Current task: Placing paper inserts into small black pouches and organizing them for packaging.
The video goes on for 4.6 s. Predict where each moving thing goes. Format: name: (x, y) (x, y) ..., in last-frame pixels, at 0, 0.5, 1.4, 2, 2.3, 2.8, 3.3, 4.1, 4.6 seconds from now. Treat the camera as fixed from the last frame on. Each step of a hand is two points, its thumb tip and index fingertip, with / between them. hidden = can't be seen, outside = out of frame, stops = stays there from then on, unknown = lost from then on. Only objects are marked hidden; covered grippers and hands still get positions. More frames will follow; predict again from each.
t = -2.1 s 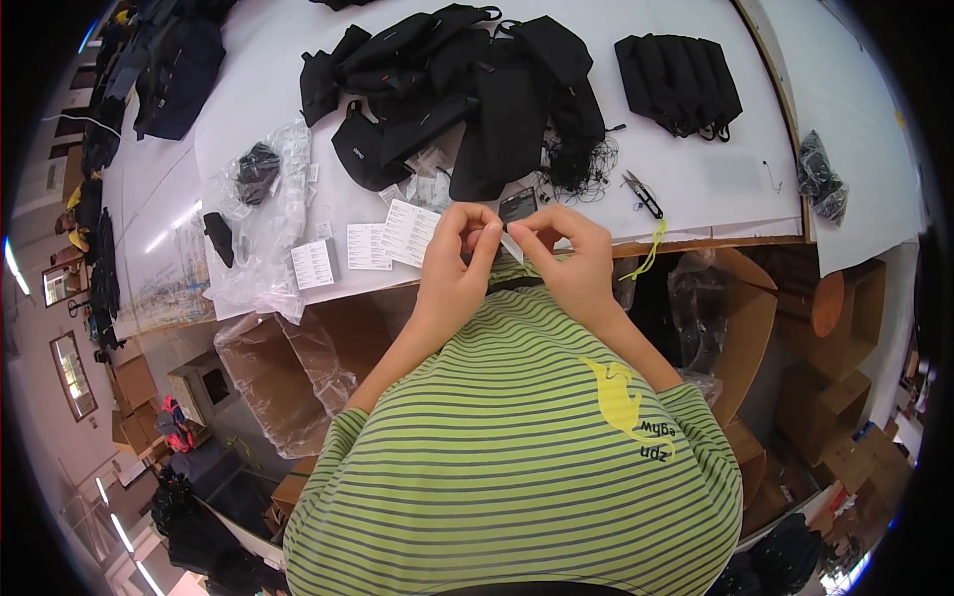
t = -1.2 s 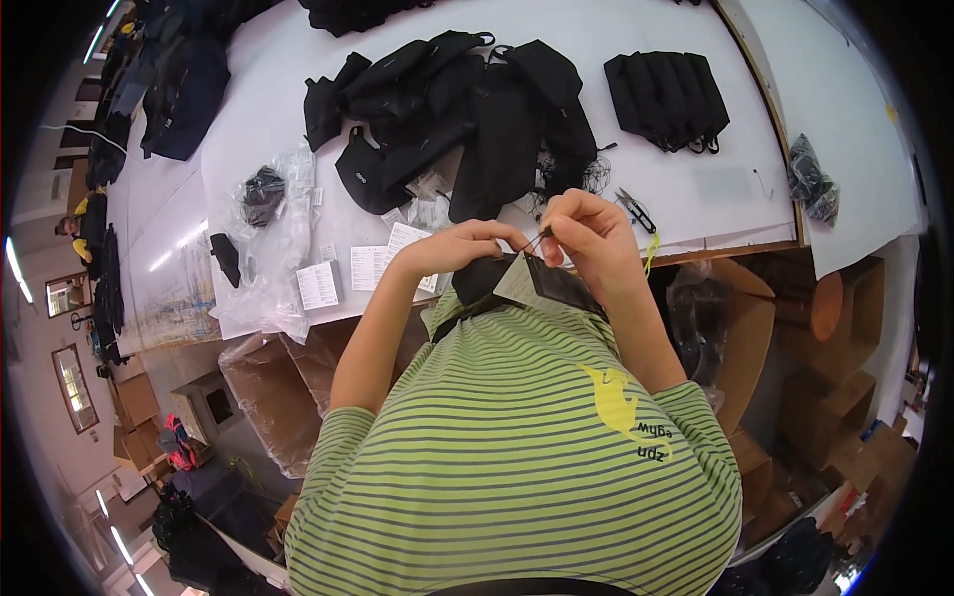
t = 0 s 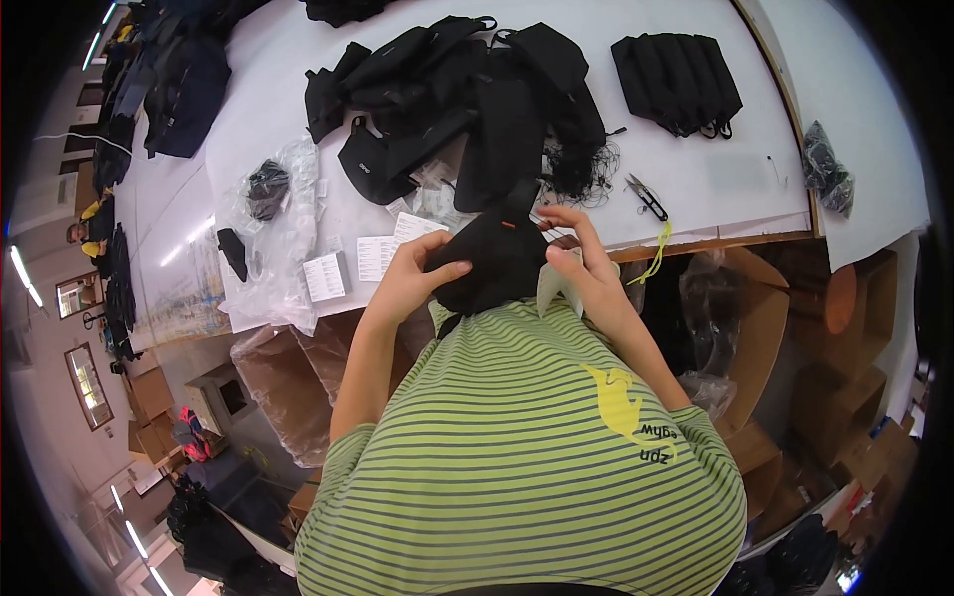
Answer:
black zippered pouch: (490, 261) (491, 263) (490, 268) (479, 267) (480, 268) (478, 263) (496, 265) (515, 283) (506, 272)
black paper hang tag with string: (559, 286) (588, 286) (616, 248) (636, 251) (652, 233) (657, 223) (676, 174) (611, 164) (617, 151)
left hand: (472, 268)/(470, 253) (468, 268)/(462, 255) (467, 268)/(457, 262) (455, 265)/(447, 257) (458, 270)/(448, 264) (455, 266)/(444, 260) (471, 276)/(462, 268) (494, 304)/(485, 291) (481, 298)/(472, 280)
right hand: (560, 241)/(551, 210) (572, 236)/(557, 222) (582, 267)/(577, 202) (612, 275)/(600, 212) (646, 245)/(641, 236) (651, 234)/(654, 226) (664, 182)/(672, 169) (636, 151)/(605, 176) (621, 145)/(610, 161)

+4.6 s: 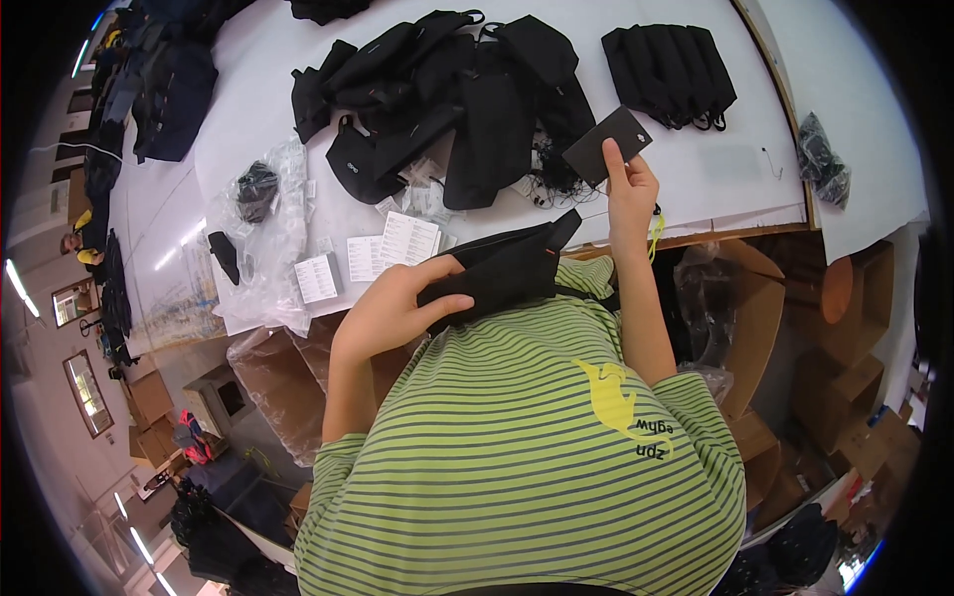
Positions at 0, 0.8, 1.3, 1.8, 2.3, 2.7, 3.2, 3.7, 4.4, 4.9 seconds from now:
black zippered pouch: (495, 273) (521, 284) (517, 280) (495, 245) (415, 212) (419, 208) (459, 237) (386, 211) (458, 234) (473, 225)
left hand: (470, 300)/(461, 281) (509, 297)/(502, 278) (410, 197)/(403, 200) (466, 238)/(464, 217) (437, 233)/(437, 198) (412, 207)/(408, 185) (468, 241)/(471, 215) (384, 208)/(406, 196) (470, 252)/(455, 223) (484, 257)/(469, 228)
right hand: (611, 140)/(601, 156) (527, 275)/(537, 254) (550, 303)/(564, 277) (536, 271)/(546, 249) (466, 254)/(483, 230) (508, 193)/(518, 197) (483, 148)/(487, 135) (446, 273)/(446, 265) (486, 140)/(473, 97) (465, 201)/(462, 133)

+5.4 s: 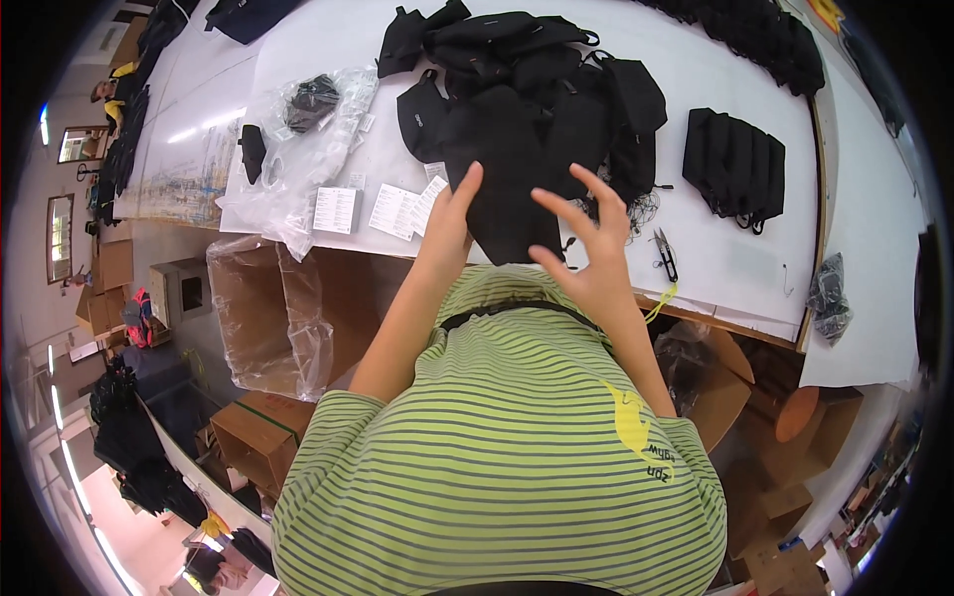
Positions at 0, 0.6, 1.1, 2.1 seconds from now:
black zippered pouch: (502, 176) (509, 175) (515, 174) (562, 249)
right hand: (552, 242)/(553, 202) (540, 251)/(535, 221) (556, 233)/(560, 197) (614, 245)/(607, 223)

